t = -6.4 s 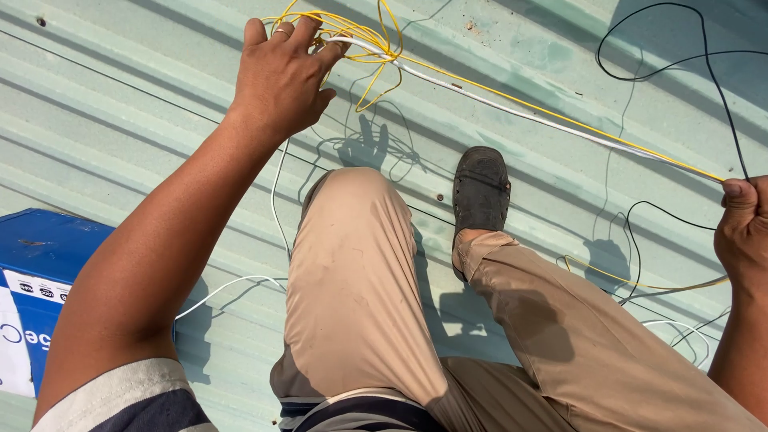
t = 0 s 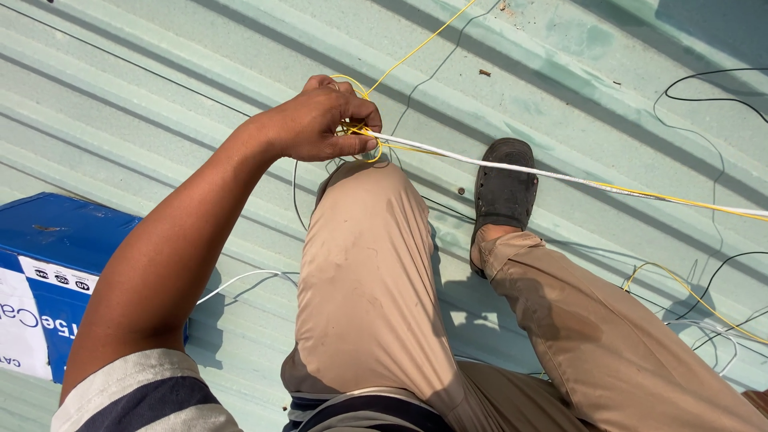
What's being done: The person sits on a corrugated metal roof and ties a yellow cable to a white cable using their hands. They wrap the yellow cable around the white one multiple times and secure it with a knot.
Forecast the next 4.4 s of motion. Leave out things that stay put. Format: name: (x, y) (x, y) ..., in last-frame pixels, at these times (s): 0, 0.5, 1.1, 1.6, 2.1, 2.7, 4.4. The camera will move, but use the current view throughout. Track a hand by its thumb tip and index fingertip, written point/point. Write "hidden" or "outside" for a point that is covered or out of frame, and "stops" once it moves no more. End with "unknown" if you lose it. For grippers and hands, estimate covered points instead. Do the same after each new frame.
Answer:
yellow cable: (366, 134) (384, 135) (454, 122) (518, 137) (495, 102) (478, 98) (490, 95)
white cable: (516, 168) (530, 167) (578, 66) (560, 117) (513, 49) (538, 63) outside
thin black wire: hidden hidden (707, 106) (576, 75) (617, 90) (683, 142) outside
left hand: (373, 147)/(367, 141) (390, 141)/(383, 140) (468, 113)/(464, 127) (501, 152)/(496, 160) (410, 100)/(411, 101) (306, 40)/(302, 30) (731, 139)/(718, 137)

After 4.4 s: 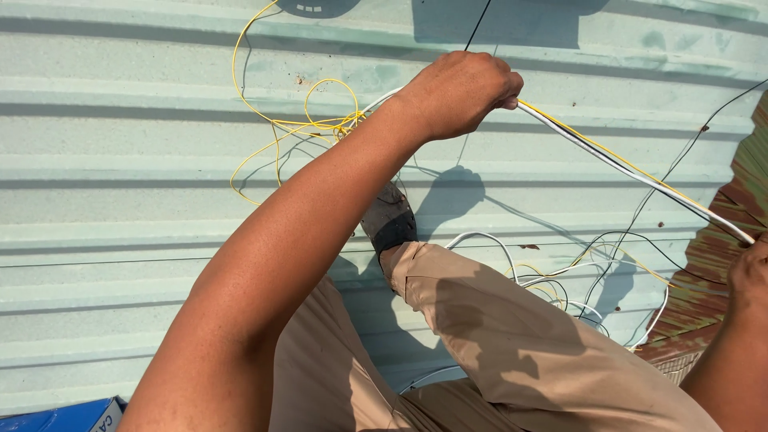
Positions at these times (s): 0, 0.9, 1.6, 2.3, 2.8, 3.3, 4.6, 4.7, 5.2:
yellow cable: (348, 122) (292, 163) (266, 156) (94, 199) (101, 181) (112, 155) (250, 105) (250, 102) (215, 93)
white cable: (600, 156) (449, 189) (427, 174) (312, 145) (285, 115) (238, 63) (497, 101) (500, 111) (384, 80)
thin black wire: (588, 142) (398, 44) (502, 52) (440, 84) (414, 103) (384, 124) (376, 9) (388, 24) (363, 26)
left hand: (505, 95)/(498, 98) (426, 187)/(423, 193) (388, 176)/(390, 175) (91, 226)/(98, 220) unknown
right hand: (759, 236)/(760, 234) (507, 34)/(527, 5) outside unknown

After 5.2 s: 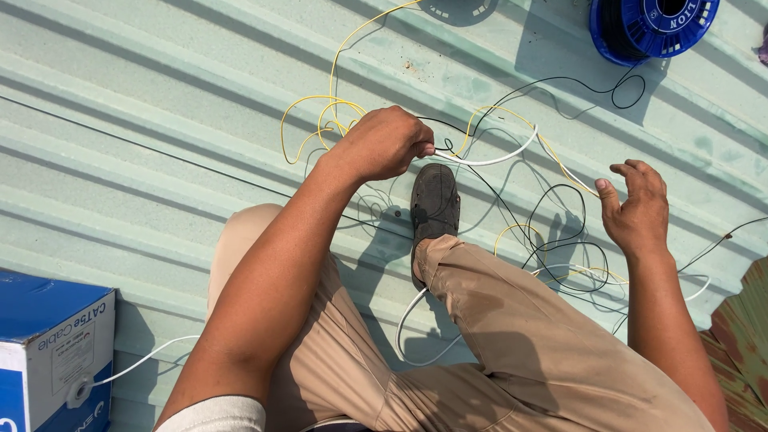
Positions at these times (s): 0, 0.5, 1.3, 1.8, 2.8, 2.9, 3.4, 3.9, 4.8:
yellow cable: (336, 122) (423, 145) (421, 107) (410, 130) (461, 119) (458, 117) (507, 124) (484, 121) (447, 127)
white cable: (492, 161) (467, 155) (474, 129) (357, 126) (506, 131) (487, 120) (475, 111) (479, 113) (485, 140)
thin black wire: (492, 110) (465, 86) (494, 83) (481, 109) (495, 88) (495, 80) (523, 79) (510, 84) (496, 95)
left hand: (424, 146)/(420, 154) (407, 151)/(420, 135) (413, 108)/(430, 109) (258, 119)/(250, 113) (376, 109)/(383, 86) (372, 113)/(380, 107) (209, 151)/(200, 157) (69, 132)/(44, 99) (375, 101)/(368, 102)
right hand: (601, 182)/(614, 171) (481, 162)/(477, 187) (498, 138)/(489, 166) (478, 147)/(483, 157) (534, 152)/(530, 169) (534, 154)/(529, 170) (621, 129)/(606, 153) (571, 137)/(568, 154) (511, 151)/(519, 160)

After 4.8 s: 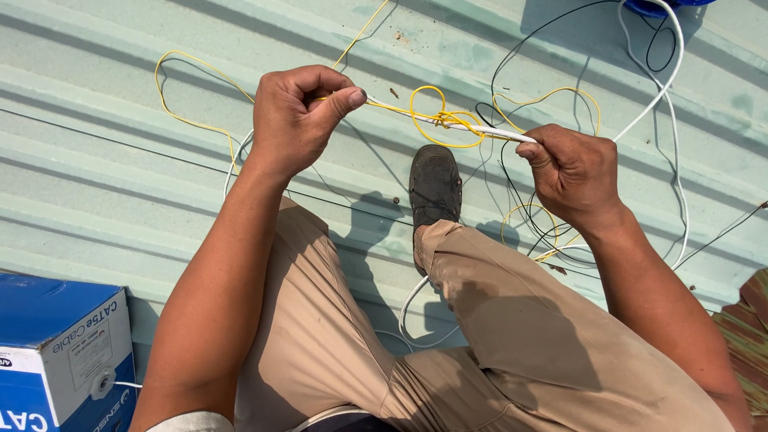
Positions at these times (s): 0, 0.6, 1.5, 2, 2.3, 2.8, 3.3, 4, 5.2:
yellow cable: (444, 118) (416, 114) (447, 113) (406, 122) (423, 115) (419, 134) (394, 110) (412, 143) (418, 119)
white cable: (486, 130) (460, 136) (456, 139) (450, 136) (456, 126) (463, 131) (445, 124) (454, 150) (455, 132)
thin black wire: (498, 78) (485, 86) (492, 87) (490, 99) (491, 96) (492, 97) (486, 94) (481, 98) (479, 98)
left hand: (364, 95)/(357, 96) (423, 116)/(422, 117) (429, 128)/(445, 122) (428, 123)/(415, 124) (406, 102)/(410, 106) (414, 174)/(431, 134) (363, 119)/(384, 97) (431, 168)/(416, 148) (410, 112)/(413, 94)
right hand: (516, 140)/(526, 149) (476, 148)/(480, 166) (466, 139)/(464, 169) (463, 144)/(470, 158) (468, 139)/(472, 159) (474, 135)/(482, 144) (467, 138)/(475, 153) (477, 153)/(490, 158) (476, 147)/(484, 154)

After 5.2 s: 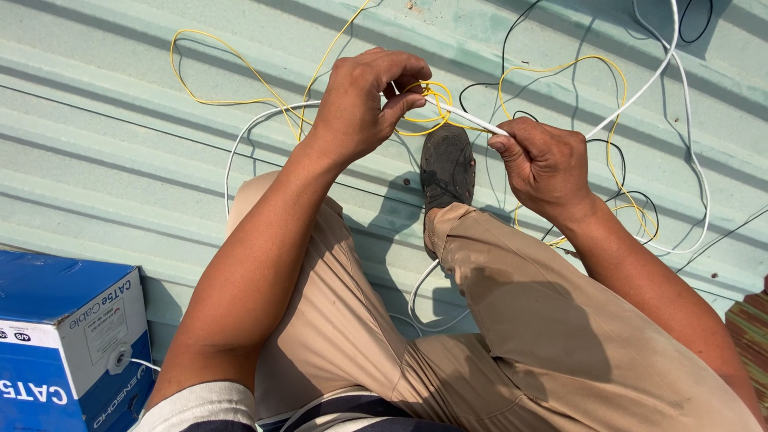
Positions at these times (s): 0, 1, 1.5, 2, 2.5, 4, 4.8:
yellow cable: (430, 103) (398, 122) (388, 95) (408, 106) (415, 64) (377, 65) (391, 67)
white cable: (468, 118) (446, 124) (431, 119) (445, 116) (445, 80) (417, 96) (437, 91)
thin black wire: (494, 82) (473, 82) (475, 85) (480, 87) (497, 80) (477, 79) (481, 72)
left hand: (422, 96)/(426, 76) (388, 121)/(391, 111) (370, 99)/(376, 48) (403, 111)/(401, 60) (372, 94)/(368, 44) (380, 53)/(365, 50) (388, 61)/(387, 52)
right hand: (490, 134)/(498, 141) (480, 126)/(492, 133) (457, 144)/(469, 158) (459, 127)/(463, 142) (478, 128)/(474, 151) (454, 123)/(454, 152) (469, 128)/(465, 155)

